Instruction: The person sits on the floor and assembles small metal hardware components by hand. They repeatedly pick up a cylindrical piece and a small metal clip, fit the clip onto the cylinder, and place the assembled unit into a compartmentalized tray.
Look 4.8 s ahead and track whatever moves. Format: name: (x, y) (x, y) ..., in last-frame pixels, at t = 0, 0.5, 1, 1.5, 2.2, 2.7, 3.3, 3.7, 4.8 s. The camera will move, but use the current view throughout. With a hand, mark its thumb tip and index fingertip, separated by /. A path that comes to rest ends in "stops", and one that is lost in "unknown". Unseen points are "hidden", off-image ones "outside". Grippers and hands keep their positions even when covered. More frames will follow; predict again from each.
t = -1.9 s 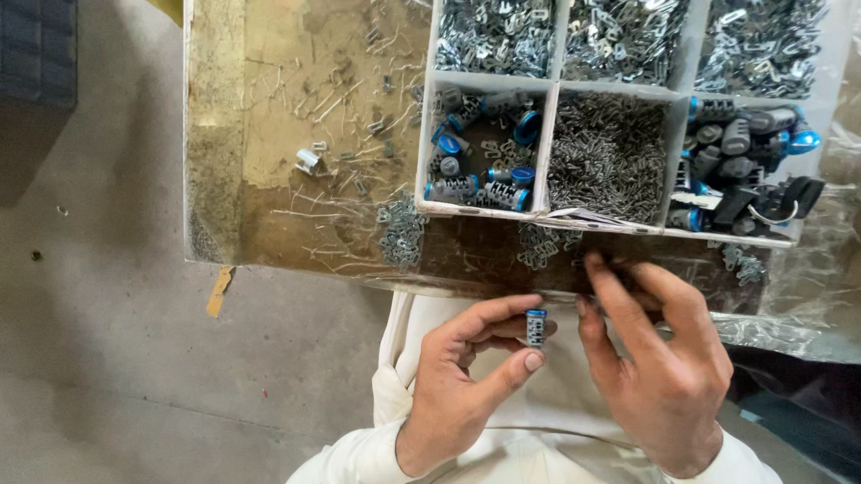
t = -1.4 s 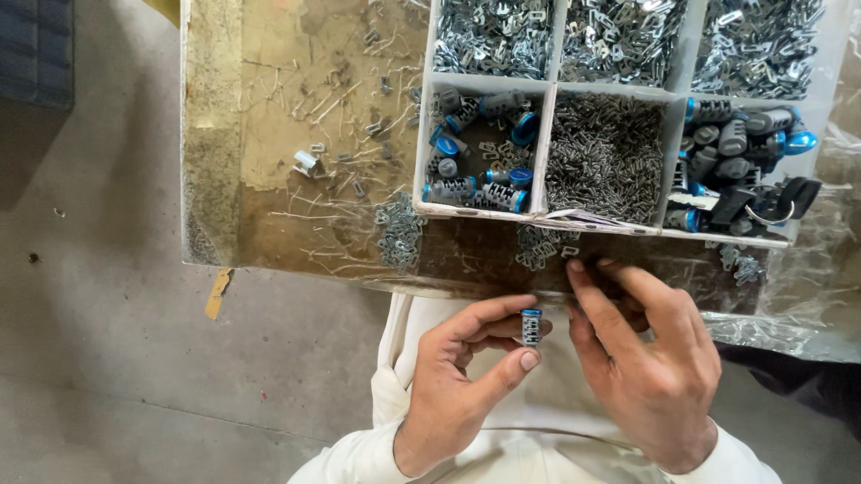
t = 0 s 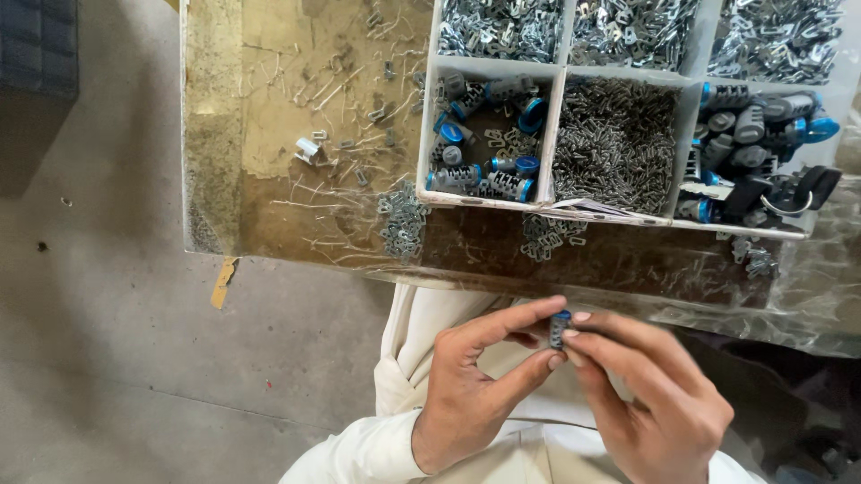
grey lock cylinder with blue cap: (558, 329) (565, 330) (570, 333) (568, 330) (571, 331) (579, 336) (576, 369) (574, 365) hidden
black-headed keys on a ring: (776, 195) (776, 195) (776, 195) (776, 195) (776, 195) (776, 195) (794, 200) (655, 356) hidden
left hand: (560, 362)/(555, 300) (567, 363)/(565, 306) (573, 365)/(570, 309) (570, 361)/(566, 306) (574, 363)/(572, 305) (565, 358)/(582, 311) (574, 388)/(576, 350) (568, 387)/(571, 354) (528, 416)/(536, 374)
right hand: (578, 348)/(581, 328) (712, 281)/(736, 253) (708, 272)/(732, 242) (663, 310)/(683, 288) (583, 353)/(595, 337) (598, 344)/(609, 314) (799, 227)/(836, 199) (655, 348)/(648, 323) (682, 278)/(708, 207)

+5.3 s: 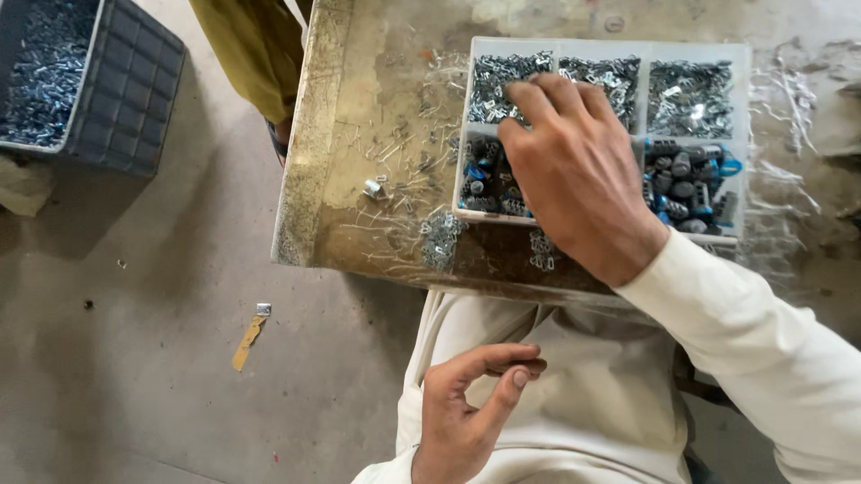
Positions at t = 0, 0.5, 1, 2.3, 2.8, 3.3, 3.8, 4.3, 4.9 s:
grey lock cylinder with blue cap: hidden hidden hidden (587, 326) (615, 143) (609, 158) (607, 167) stops
left hand: (524, 373)/(531, 352) (552, 334)/(538, 285) (536, 341)/(528, 301) (585, 350)/(589, 293) (607, 171)/(633, 107) (591, 187)/(620, 134) (592, 196)/(619, 142) stops
right hand: (522, 145)/(511, 126) (589, 225)/(598, 188) (516, 179)/(520, 166) (598, 324)/(622, 248) (607, 198)/(616, 159) (628, 205)/(633, 181) (633, 198)/(636, 186) (614, 225)/(622, 199) (620, 221)/(629, 199)

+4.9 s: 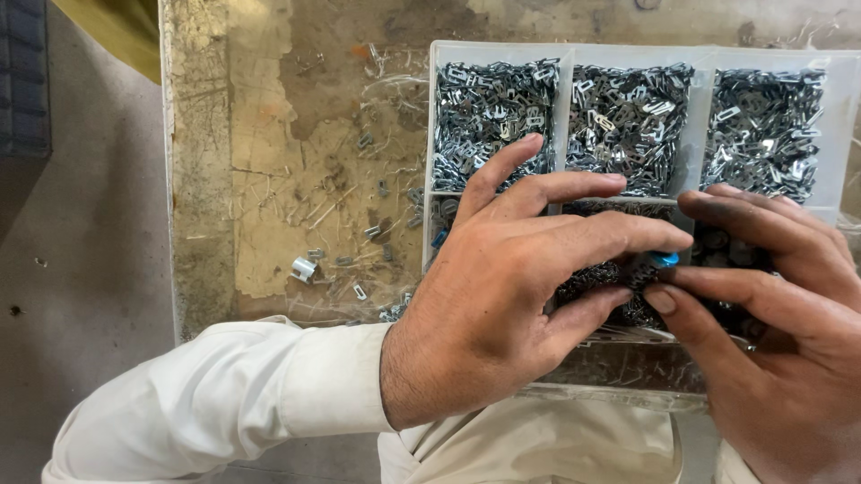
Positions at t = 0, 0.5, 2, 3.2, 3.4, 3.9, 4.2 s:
left hand: (628, 306)/(682, 240) (624, 311)/(680, 244) (624, 310)/(669, 232) (623, 311)/(665, 237) (620, 310)/(664, 239) (619, 322)/(667, 253) (622, 306)/(660, 229)
right hand: (655, 295)/(672, 269) (652, 302)/(672, 281) (667, 290)/(683, 279) (652, 279)/(671, 271) (666, 300)/(685, 293) (658, 297)/(676, 288) (642, 299)/(661, 273)

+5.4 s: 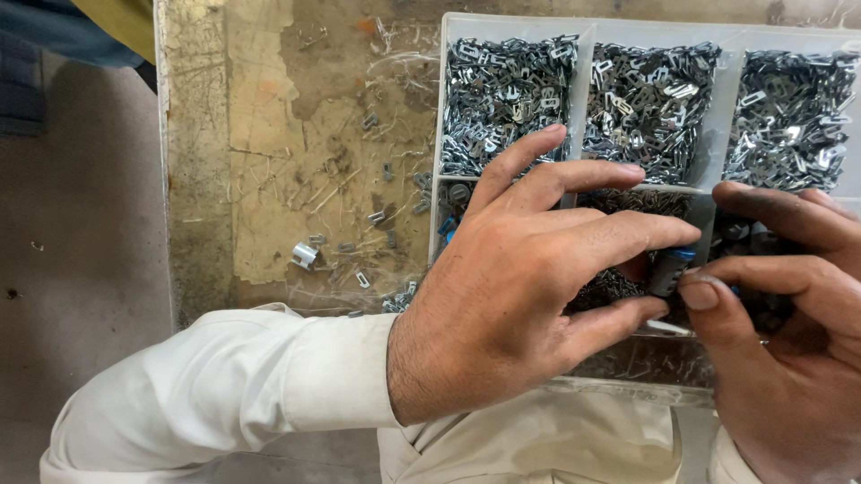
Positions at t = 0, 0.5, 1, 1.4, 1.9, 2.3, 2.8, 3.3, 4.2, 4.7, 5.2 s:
grey lock cylinder with blue cap: (670, 270) (674, 256) outside outside outside outside (641, 452) (658, 452) (649, 464) (590, 433) (618, 452)
left hand: (649, 317)/(693, 234) (634, 289)/(701, 213) outside outside/(630, 464) outside/(645, 457) outside/(672, 458) outside/(644, 421) outside/(657, 415) outside/(661, 435) (598, 469)/(586, 399) outside/(612, 418)
right hand: (688, 281)/(709, 286) (682, 263)/(702, 260) outside outside outside outside (772, 391)/(807, 369) (684, 443)/(708, 434) (664, 451)/(678, 434) (640, 406)/(648, 383) (645, 455)/(661, 444)

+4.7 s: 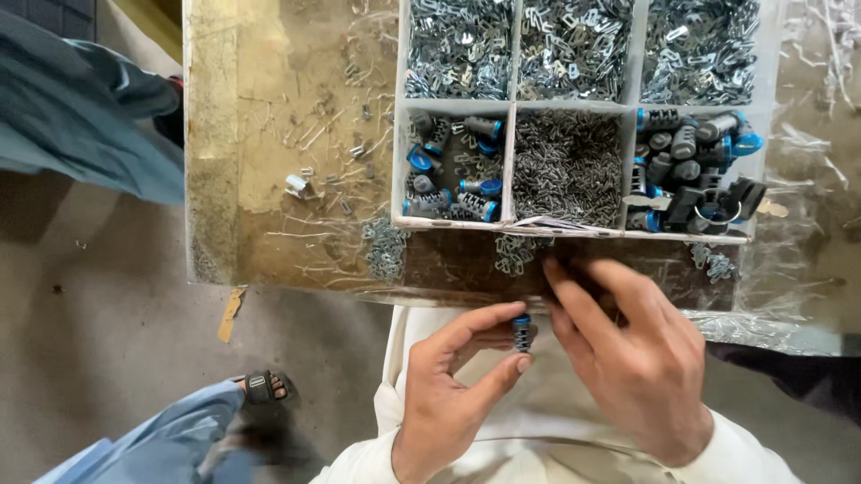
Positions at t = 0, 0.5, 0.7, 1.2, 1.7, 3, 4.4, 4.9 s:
grey lock cylinder with blue cap: (522, 333) (543, 343) (541, 346) (536, 346) (418, 323) (462, 338) (477, 341) (494, 345)
left hand: (529, 364)/(519, 306) (547, 376)/(538, 316) (544, 376)/(540, 317) (537, 376)/(534, 317) (429, 346)/(414, 299) (468, 366)/(460, 309) (485, 371)/(471, 315) (498, 377)/(487, 316)
right hand: (561, 303)/(558, 272) (572, 354)/(581, 335) (565, 356)/(574, 337) (560, 342)/(563, 322) (435, 296)/(403, 254) (494, 346)/(492, 326) (503, 349)/(509, 331) (515, 357)/(513, 336)

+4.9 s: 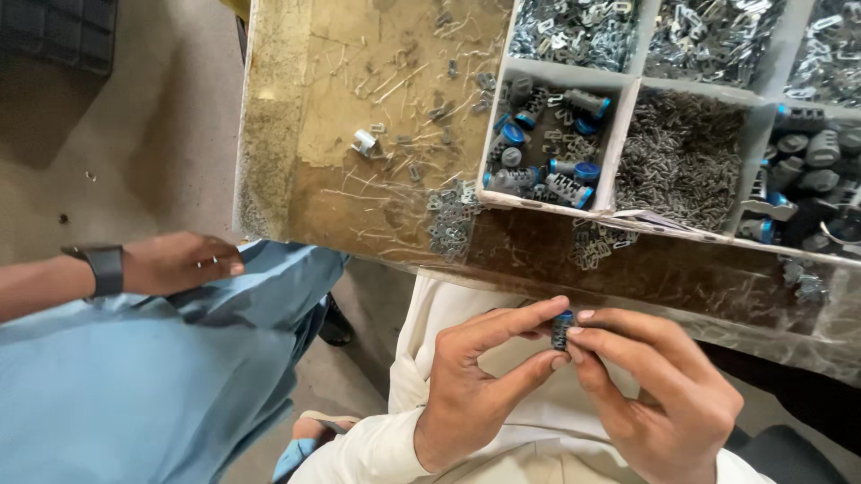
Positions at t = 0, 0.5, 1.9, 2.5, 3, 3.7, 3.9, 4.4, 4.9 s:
grey lock cylinder with blue cap: (561, 331) (553, 323) (530, 319) (468, 291) (508, 312) (554, 331) (560, 331) (582, 348) (556, 349)
left hand: (561, 365)/(555, 300) (557, 358)/(550, 298) (534, 351)/(529, 292) (478, 320)/(466, 265) (513, 342)/(504, 281) (559, 367)/(551, 301) (561, 365)/(556, 298) (572, 373)/(570, 330) (552, 365)/(554, 334)
right hand: (580, 346)/(584, 325) (620, 297)/(621, 270) (570, 339)/(559, 302) (501, 267)/(498, 224) (547, 326)/(551, 303) (587, 347)/(600, 321) (581, 353)/(587, 330) (589, 361)/(600, 326) unknown

